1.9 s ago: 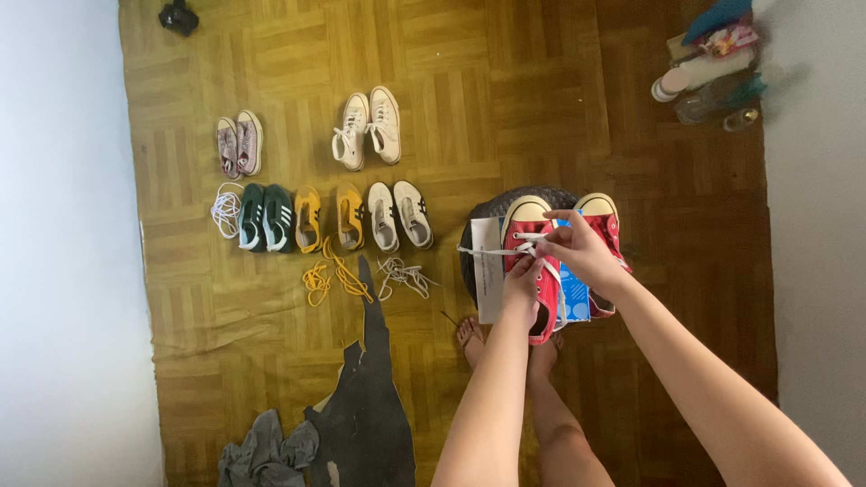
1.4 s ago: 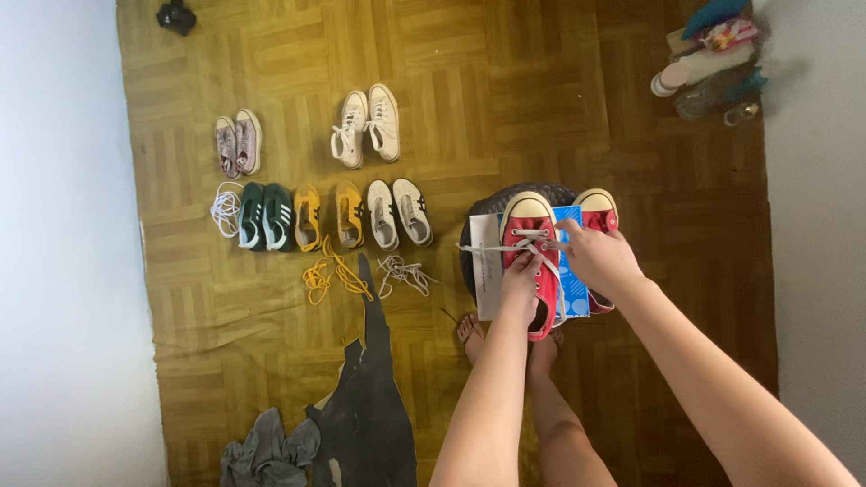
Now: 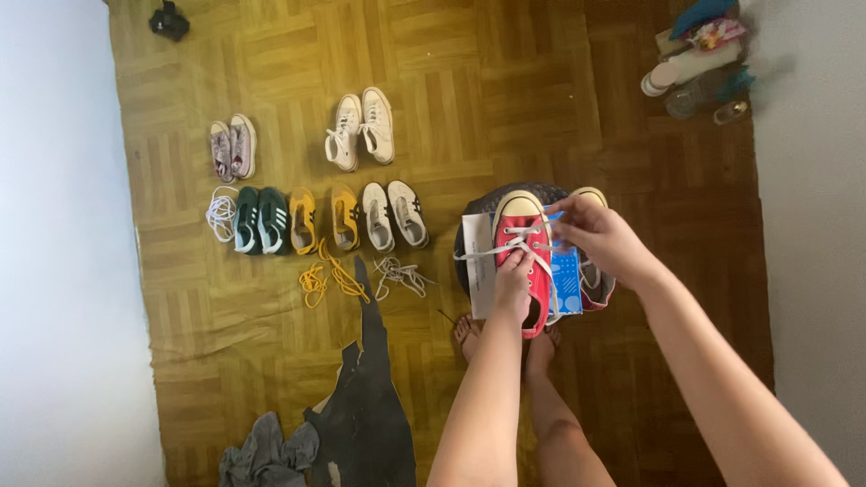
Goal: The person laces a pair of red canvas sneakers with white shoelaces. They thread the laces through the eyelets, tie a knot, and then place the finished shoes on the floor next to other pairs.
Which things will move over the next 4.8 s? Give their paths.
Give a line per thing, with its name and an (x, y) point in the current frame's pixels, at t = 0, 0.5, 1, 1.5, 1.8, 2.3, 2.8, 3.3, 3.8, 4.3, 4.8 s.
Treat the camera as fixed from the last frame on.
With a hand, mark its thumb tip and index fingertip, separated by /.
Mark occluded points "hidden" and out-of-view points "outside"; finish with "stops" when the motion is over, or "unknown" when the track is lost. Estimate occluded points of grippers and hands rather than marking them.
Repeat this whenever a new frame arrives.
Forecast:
white shoelace: (524, 243) (526, 244) (530, 245) (535, 244) (551, 243) (566, 241) (601, 247) (547, 241) stops
left hand: (530, 253)/(531, 246) (532, 254)/(534, 248) (532, 253)/(534, 245) (530, 253)/(532, 244) (530, 252)/(533, 245) (530, 255)/(532, 246) (525, 254)/(527, 245) (529, 276)/(528, 262) (517, 296)/(509, 280) (516, 294)/(508, 281) (521, 299)/(514, 280)
right hand: (554, 224)/(544, 212) (576, 252)/(574, 239) (564, 238)/(551, 227) (577, 223)/(563, 201) (606, 213)/(594, 185) (651, 215)/(629, 198) (669, 249)/(664, 233) (584, 288)/(574, 282) (539, 284)/(529, 278) (522, 264)/(514, 264) (522, 246)/(525, 243)

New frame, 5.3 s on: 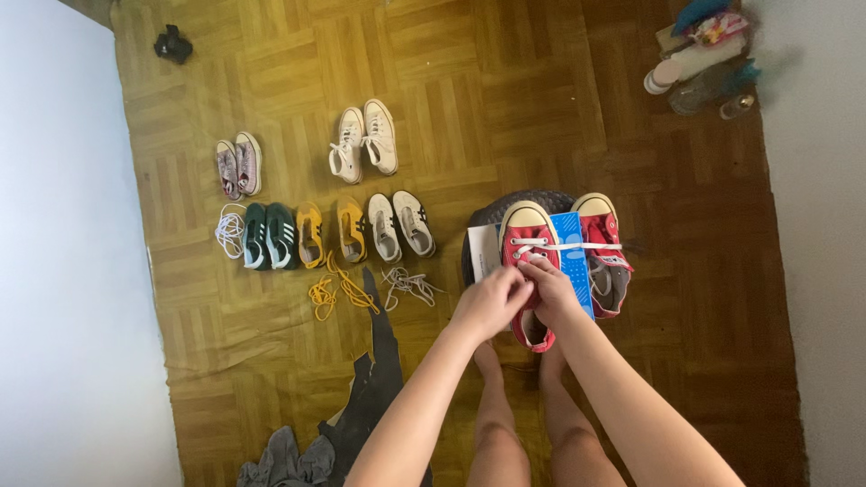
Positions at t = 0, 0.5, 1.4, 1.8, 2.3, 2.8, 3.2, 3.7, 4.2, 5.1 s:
white shoelace: (547, 248) (540, 247) (539, 246) (528, 242) (525, 242) (524, 241) stops
left hand: (527, 289)/(514, 285) (523, 256)/(511, 252) (507, 242)/(497, 236) (498, 239)/(491, 240) (504, 241)/(500, 248) (504, 245)/(496, 252) (504, 245)/(494, 247) (483, 233)/(485, 236) (508, 251)/(498, 248) (501, 241)/(490, 253)

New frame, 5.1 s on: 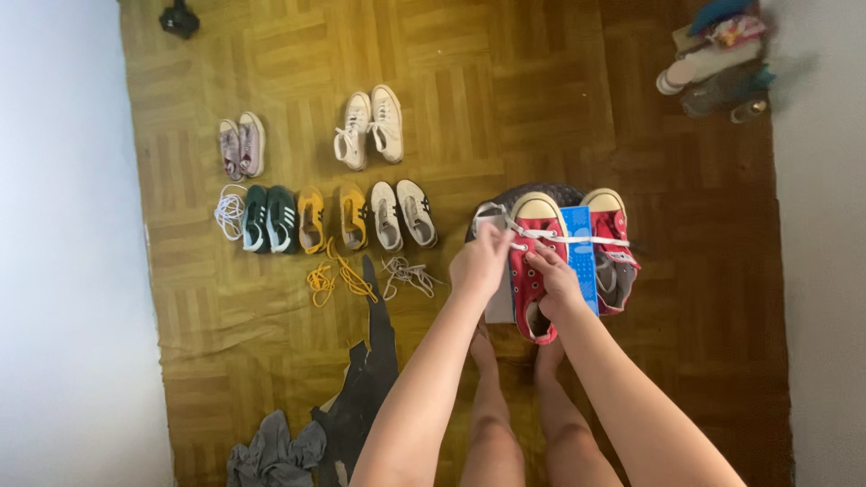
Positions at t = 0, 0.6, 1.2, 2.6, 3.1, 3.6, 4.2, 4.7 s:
white shoelace: (524, 233) (525, 232) (540, 235) (541, 237) (540, 235) stops
left hand: (506, 232)/(494, 244) (463, 224)/(460, 222) (540, 268)/(546, 261) (542, 246)/(543, 237) stops
right hand: (530, 254)/(530, 240) (528, 257)/(526, 246) (549, 299)/(555, 271) (562, 240)/(565, 238) (548, 242)/(560, 235) (547, 231)/(557, 228) (548, 228)/(560, 222) (557, 226)/(575, 226)

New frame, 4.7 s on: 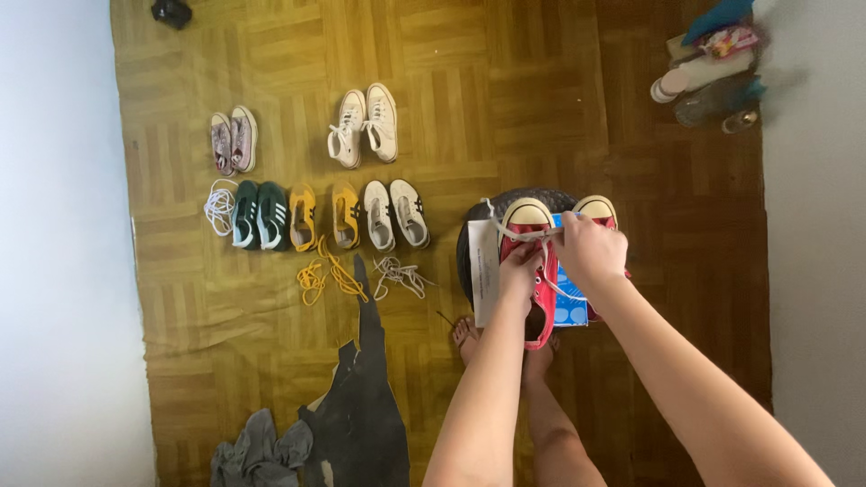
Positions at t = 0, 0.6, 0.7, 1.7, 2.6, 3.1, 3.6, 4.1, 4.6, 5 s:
white shoelace: (539, 235) (535, 234) (534, 234) (536, 243) (540, 235) (540, 234) (539, 234) (544, 232) (561, 234) (576, 231)
right hand: (553, 233)/(571, 233) (551, 229)/(569, 228) (543, 232)/(557, 232) (537, 224)/(530, 236) (559, 207)/(543, 224) (562, 195)/(549, 202) (584, 175)/(564, 192) (590, 185)/(578, 192) (623, 197)/(615, 220) (647, 203)/(651, 220)

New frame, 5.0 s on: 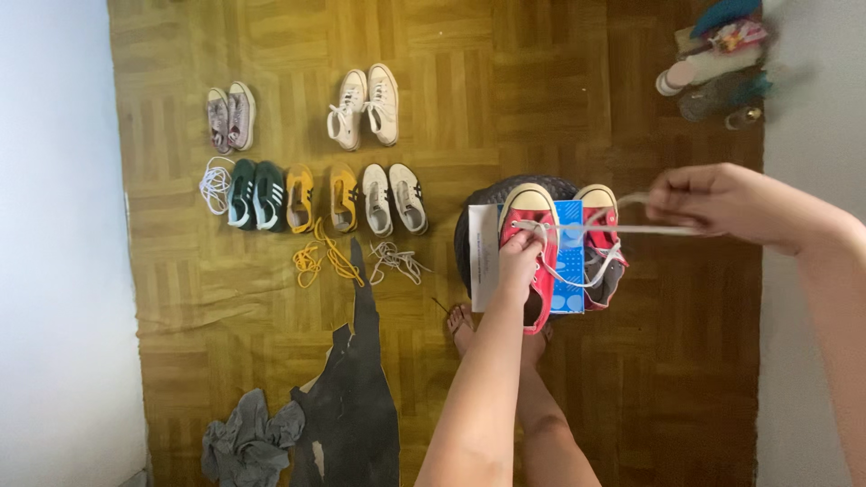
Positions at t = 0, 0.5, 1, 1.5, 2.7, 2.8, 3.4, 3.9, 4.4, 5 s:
red canvas sneaker: (529, 257) (532, 267) (543, 272) (546, 273) (542, 269) (545, 270) (546, 270) (546, 269) (544, 267) (521, 265)
white shoelace: (585, 230) (574, 240) (570, 238) (559, 234) (558, 236) (552, 234) (538, 234) (541, 235) (498, 216) (491, 243)
left hand: (540, 242)/(542, 229) (531, 249)/(527, 242) (524, 235)/(519, 233) (508, 232)/(505, 234) (514, 234)/(501, 232) (492, 216)/(482, 220) (502, 231)/(489, 213) (515, 233)/(500, 224) (460, 208)/(470, 225) (496, 272)/(500, 276)
right hand: (657, 205)/(661, 223) (654, 257)/(653, 255) (526, 280)/(543, 267) (522, 258)/(533, 259) (523, 255)/(533, 258) (526, 253)/(537, 255) (526, 252)/(535, 258) (525, 249)/(536, 254) (525, 251)/(535, 255) (515, 267)/(495, 276)

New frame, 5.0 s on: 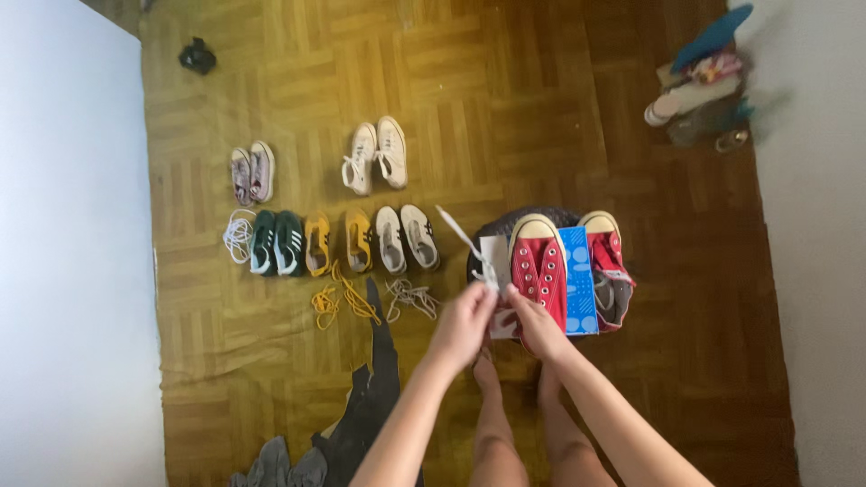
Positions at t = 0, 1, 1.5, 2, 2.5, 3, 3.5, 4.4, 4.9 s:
white shoelace: (486, 271) (521, 219) (512, 240) (471, 277) (499, 286) (473, 330) (516, 216) (511, 215) (384, 34)
left hand: (492, 295)/(496, 299) (518, 276)/(525, 265) (501, 258)/(519, 258) (440, 234)/(469, 213) (477, 207)/(496, 191) (475, 197)/(487, 181) (469, 225)/(463, 266) (450, 71)/outside outside/(373, 71)
right hand: (511, 292)/(493, 303) (519, 192)/(483, 223) (545, 169)/(479, 183) (676, 105)/(564, 152) (531, 140)/(506, 169) (489, 204)/(435, 140) unknown

